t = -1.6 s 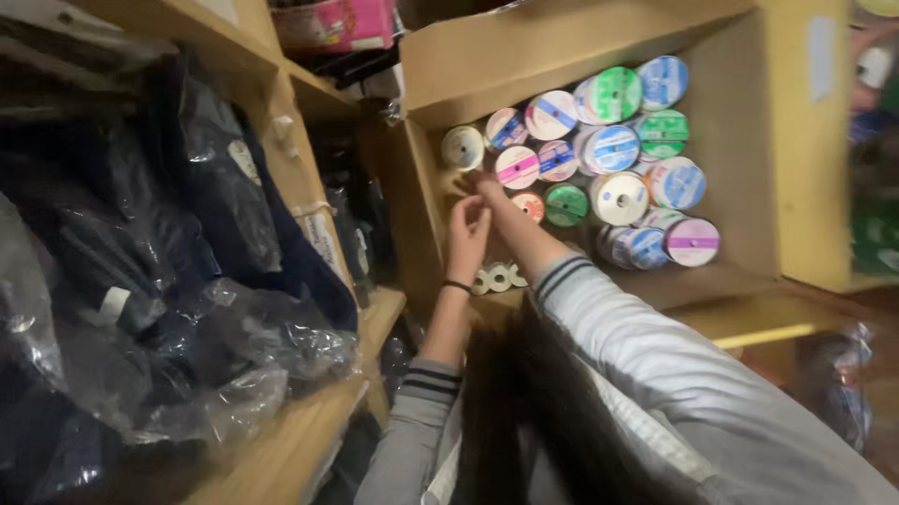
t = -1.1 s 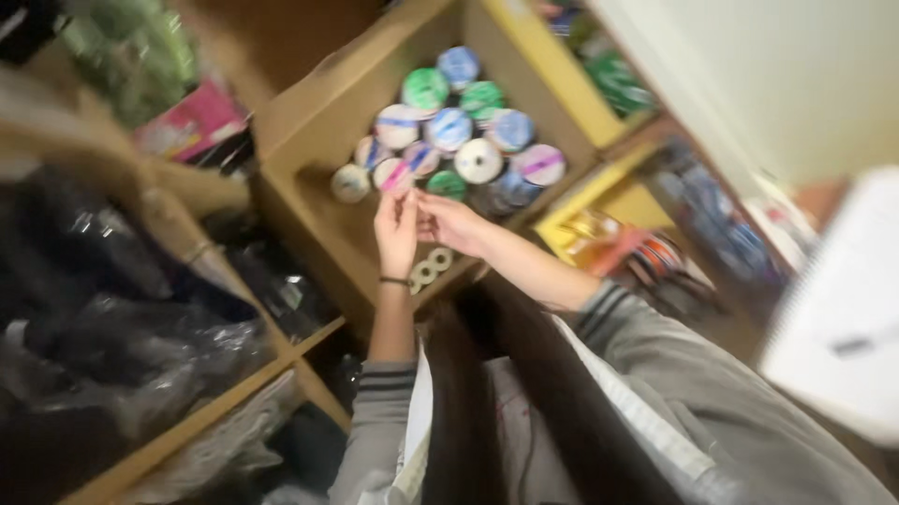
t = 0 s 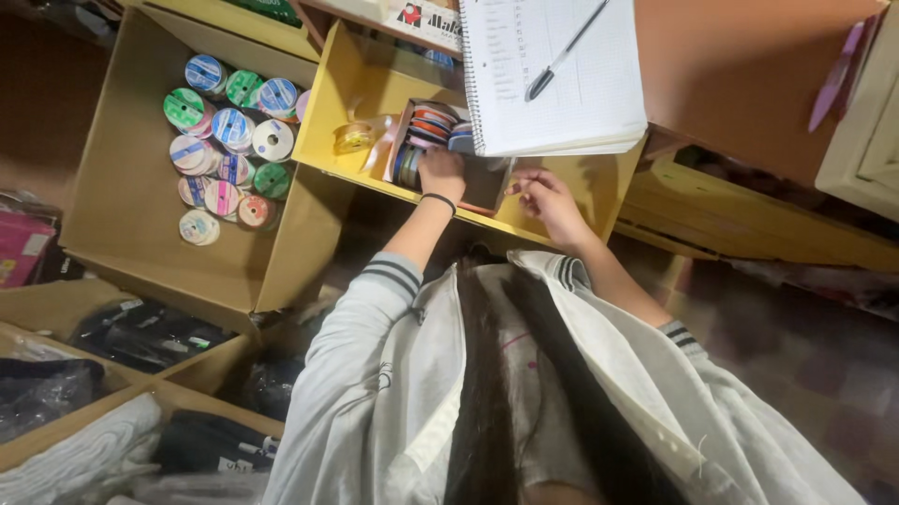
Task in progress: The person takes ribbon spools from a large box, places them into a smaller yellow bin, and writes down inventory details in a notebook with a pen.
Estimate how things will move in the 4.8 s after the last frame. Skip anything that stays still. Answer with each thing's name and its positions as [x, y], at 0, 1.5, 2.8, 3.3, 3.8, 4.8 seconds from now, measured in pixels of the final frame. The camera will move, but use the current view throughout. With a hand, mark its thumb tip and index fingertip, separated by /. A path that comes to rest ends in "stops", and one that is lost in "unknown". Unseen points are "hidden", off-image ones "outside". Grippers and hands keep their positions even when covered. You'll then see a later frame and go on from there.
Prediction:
blue ribbon spool with blue-striped white label: hidden [428, 162] [457, 189] [419, 163] [450, 175] [446, 229]
clear pen with black cap: [566, 52] [566, 52] [566, 52] [566, 52] [530, 75] [538, 9]
left hand: [452, 166]/[454, 166] [426, 178]/[416, 169] [454, 197]/[441, 184] [428, 177]/[425, 160] [464, 128]/[464, 132] [462, 190]/[463, 199]
right hand: [525, 185]/[521, 178] [470, 194]/[468, 178] [466, 202]/[470, 189] [469, 175]/[467, 167] [558, 75]/[548, 65] [490, 40]/[492, 33]

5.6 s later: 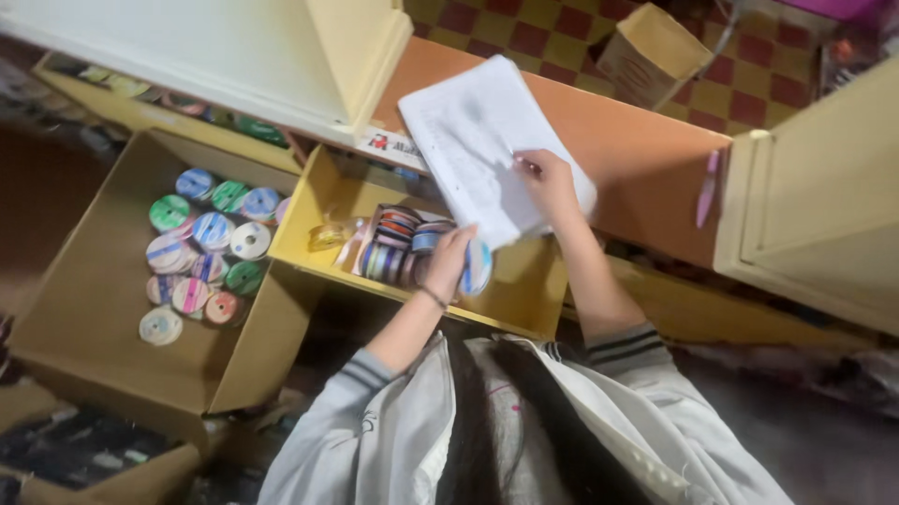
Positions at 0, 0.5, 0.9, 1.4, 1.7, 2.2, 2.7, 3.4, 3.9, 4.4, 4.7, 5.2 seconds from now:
blue ribbon spool with blue-striped white label: [476, 265] [417, 257] [220, 312] [133, 329] [160, 323] [143, 300] stops
blue ribbon spool with red and white label: hidden hidden hidden hidden hidden hidden hidden hidden [431, 235] [438, 227] [441, 222] [448, 213]
clear pen with black cap: [503, 147] [518, 129] stops
white spiral notebook: [492, 151] [497, 111] stops
left hand: [472, 233]/[478, 236] [396, 231]/[399, 237] [211, 300]/[218, 301] [130, 341]/[140, 350] [157, 332]/[164, 343] [161, 326]/[169, 331] [163, 332]/[172, 335] [200, 229]/[212, 231] [408, 214]/[406, 210] [452, 258]/[447, 247] [450, 250]/[449, 238] [435, 241]/[447, 190]
right hand: [516, 166]/[515, 161] [446, 211]/[444, 203] [248, 310]/[246, 291] [185, 317]/[191, 313] [203, 327]/[210, 324] [216, 334]/[224, 332] [208, 331]/[215, 339] [237, 238]/[227, 233] [497, 231]/[493, 228] [505, 257]/[500, 256] [504, 249]/[499, 247] [457, 229]/[461, 211]

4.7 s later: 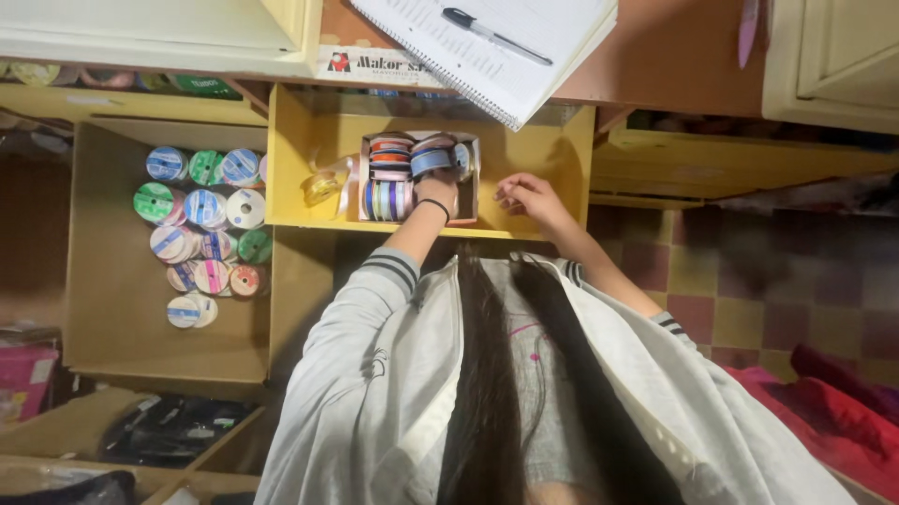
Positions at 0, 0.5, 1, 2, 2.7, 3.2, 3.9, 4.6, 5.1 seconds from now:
blue ribbon spool with red and white label: [434, 178] [438, 167] [400, 174] [490, 121] [422, 193] [420, 178] [409, 157] [404, 143] [404, 142]
clear pen with black cap: [497, 36] [497, 36] [497, 36] [500, 47] [509, 47] [501, 74] outside outside outside
left hand: [450, 194]/[446, 181] [433, 203]/[431, 145] [416, 187]/[397, 156] [495, 113]/[483, 108] [421, 185]/[411, 177] [424, 172]/[415, 165] [412, 148]/[399, 142] [408, 134]/[399, 134] [408, 133]/[399, 134]
right hand: [507, 187]/[501, 185] [453, 184]/[451, 159] [415, 175]/[412, 155] [526, 61]/[530, 58] [461, 68]/[468, 66] [452, 91]/[452, 86] outside outside outside

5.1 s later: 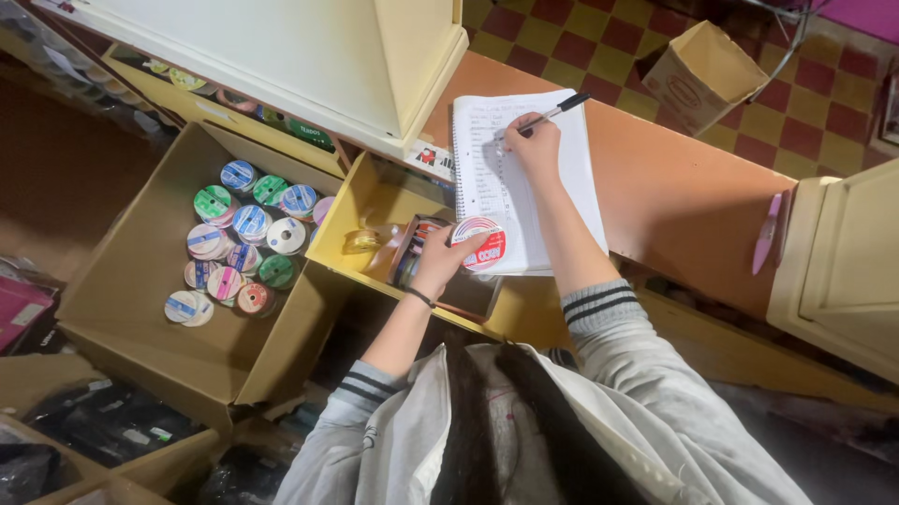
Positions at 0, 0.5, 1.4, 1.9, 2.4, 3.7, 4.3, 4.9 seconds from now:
blue ribbon spool with red and white label: [479, 243] [481, 240] [433, 237] [240, 306] [200, 325] [164, 303] stops
clear pen with black cap: [542, 118] [558, 134] [534, 164] stops
left hand: [487, 238]/[476, 235] [487, 232]/[476, 233] [431, 241]/[421, 226] [255, 302]/[249, 298] [200, 337]/[190, 347] [207, 341]/[202, 341] [206, 306]/[205, 305] [363, 258]/[361, 256]
right hand: [511, 134]/[510, 131] [543, 129]/[542, 121] [453, 255]/[464, 228] [266, 312]/[266, 286] [226, 318]/[237, 314] [218, 314]/[228, 317] [213, 289]/[212, 291] [413, 269]/[406, 268]

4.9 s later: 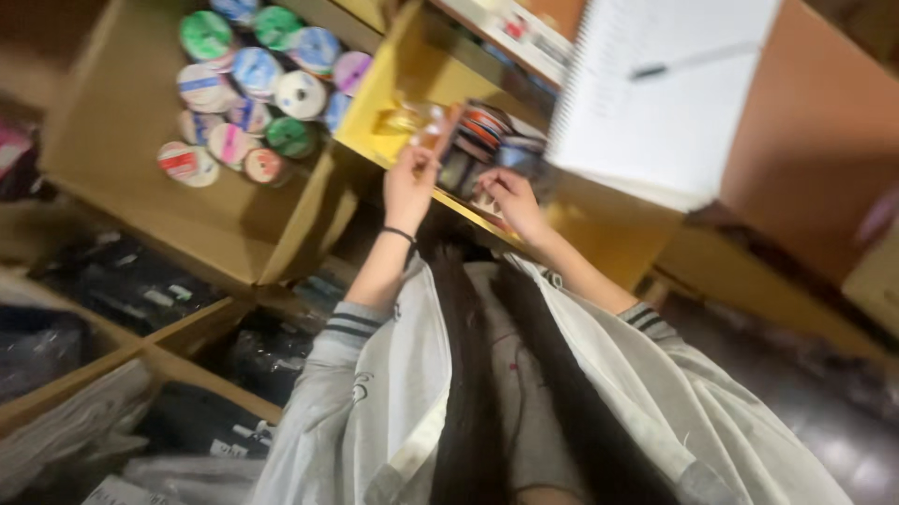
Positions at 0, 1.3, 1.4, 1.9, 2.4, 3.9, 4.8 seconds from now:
pale yellow ribbon spool: hidden hidden hidden [531, 189] [527, 192] [537, 200] [510, 151]
clear pen with black cap: [694, 62] [694, 62] [694, 62] [694, 62] [694, 62] [694, 62] [713, 71]
left hand: [434, 164]/[432, 162] [530, 171]/[528, 174] [528, 170]/[525, 172] [519, 186]/[521, 187] [509, 207]/[524, 192] [575, 243]/[566, 176] [535, 185]/[521, 137]
right hand: [489, 184]/[479, 181] [558, 221]/[562, 205] [557, 219]/[561, 204] [537, 215]/[564, 179] [539, 219]/[550, 212] [558, 242]/[594, 195] [715, 97]/[714, 88]

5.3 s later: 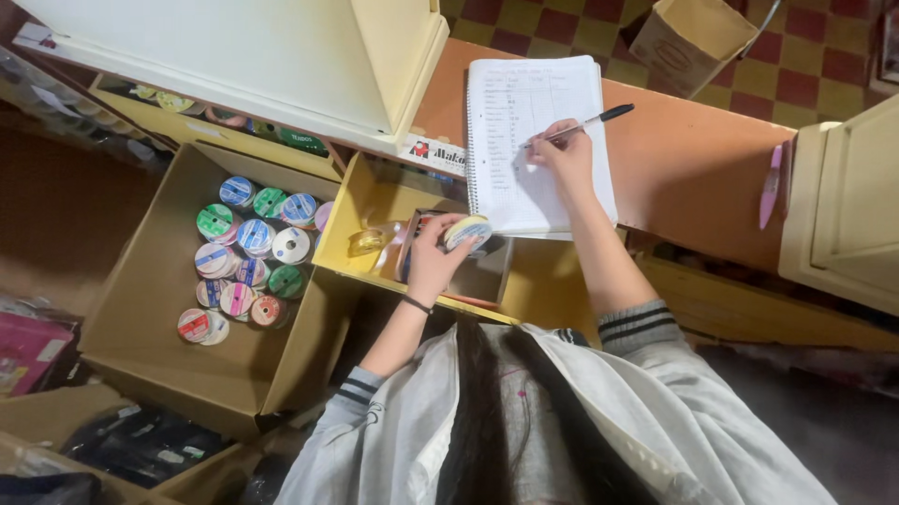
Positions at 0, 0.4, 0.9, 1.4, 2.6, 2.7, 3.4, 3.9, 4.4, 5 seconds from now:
pale yellow ribbon spool: [466, 234] [468, 233] [468, 236] [453, 241] [202, 379] [209, 372] [225, 345] stops
clear pen with black cap: [579, 128] [573, 132] [575, 135] [537, 132] hidden hidden hidden hidden [534, 162] [534, 162]
left hand: [474, 240]/[463, 217] [476, 239]/[464, 222] [476, 243]/[465, 227] [459, 245]/[442, 227] [195, 384]/[185, 393] [208, 380]/[200, 390] [229, 370]/[224, 369] [190, 325]/[199, 335] [371, 252]/[375, 257] [421, 276]/[421, 268]
right hand: [537, 141]/[549, 133] [532, 147]/[535, 143] [533, 150]/[535, 145] [562, 144]/[563, 137] [211, 372]/[213, 367] [214, 369]/[221, 362] [268, 360]/[265, 357] [184, 334]/[192, 341] [394, 258]/[390, 266] [458, 285]/[457, 282]

